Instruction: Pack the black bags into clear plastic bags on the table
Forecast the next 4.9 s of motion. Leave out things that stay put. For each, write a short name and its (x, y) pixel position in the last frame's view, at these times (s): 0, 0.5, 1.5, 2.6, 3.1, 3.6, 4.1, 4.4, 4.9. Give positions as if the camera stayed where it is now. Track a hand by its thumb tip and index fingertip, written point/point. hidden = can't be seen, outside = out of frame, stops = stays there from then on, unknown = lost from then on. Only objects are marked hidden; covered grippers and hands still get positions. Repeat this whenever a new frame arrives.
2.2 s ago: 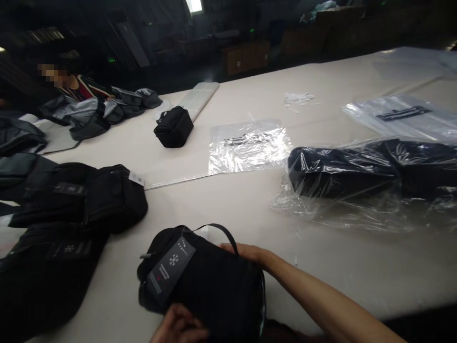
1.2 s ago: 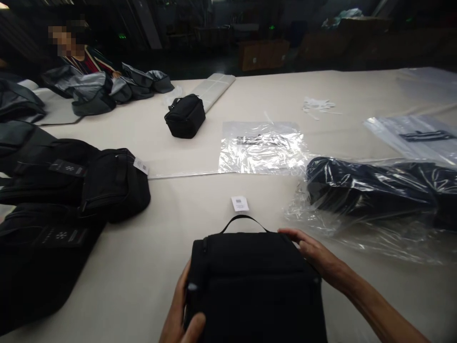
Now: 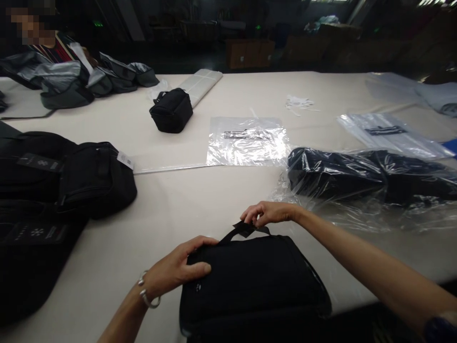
black zippered bag with handle: (253, 289) (254, 282) (256, 254) (248, 213) (238, 229) (226, 213) stops
left hand: (211, 269)/(219, 247) (211, 262)/(219, 242) (135, 254)/(164, 268) (155, 273)/(160, 252) (188, 229)/(194, 216) (183, 205)/(180, 202) (200, 186)/(199, 188) (229, 160)/(227, 158) (218, 153)/(218, 157)
right hand: (254, 230)/(245, 229) (258, 216)/(250, 213) unknown

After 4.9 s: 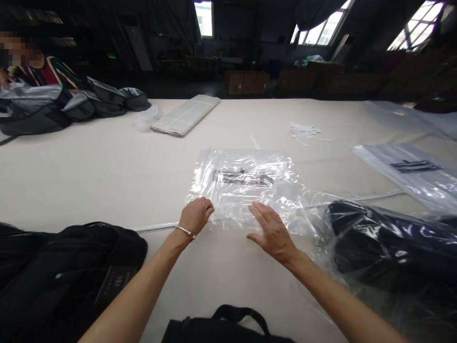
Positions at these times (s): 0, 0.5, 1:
clear plastic bag: (246, 190) (242, 208) (247, 233)
left hand: (211, 207)/(211, 213) (225, 236)/(223, 225) (221, 242)/(223, 236)
right hand: (255, 229)/(252, 215) (233, 237)/(243, 236) (234, 258)/(244, 251)

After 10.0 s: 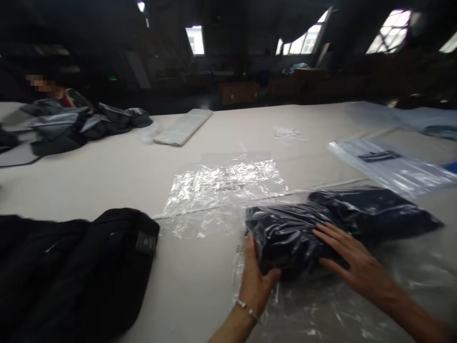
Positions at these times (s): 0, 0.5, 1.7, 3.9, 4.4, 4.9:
black zippered bag with handle: (293, 238) (321, 236) (338, 240) stops
clear plastic bag: (296, 267) (315, 246) (349, 267) stops
black zippered bag with handle: (107, 272) (107, 272) (107, 272) hidden outside (216, 325)
left hand: (279, 273)/(253, 233) (252, 245)/(246, 221) outside/(42, 325) outside/(154, 337) unknown
right hand: (321, 257)/(315, 231) (273, 262)/(265, 239) (164, 239)/(162, 223) unknown

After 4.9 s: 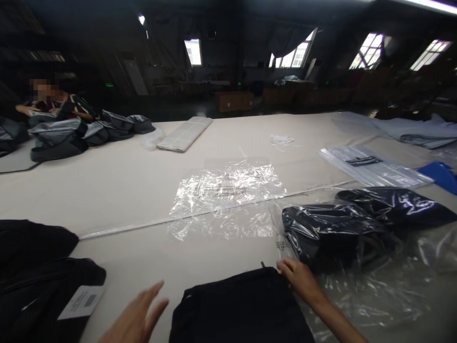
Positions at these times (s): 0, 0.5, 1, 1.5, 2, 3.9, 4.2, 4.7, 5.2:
black zippered bag with handle: (239, 312) (239, 312) (239, 312) (239, 312) (239, 312) hidden hidden (221, 246) (223, 274)
clear plastic bag: (227, 200) (223, 197) (217, 213) (222, 226) (214, 217) hidden hidden (219, 238) (234, 308)
right hand: (272, 262)/(278, 273) (247, 224)/(248, 228) (253, 236)/(250, 236) (251, 238)/(253, 237) (278, 240)/(280, 235) unknown

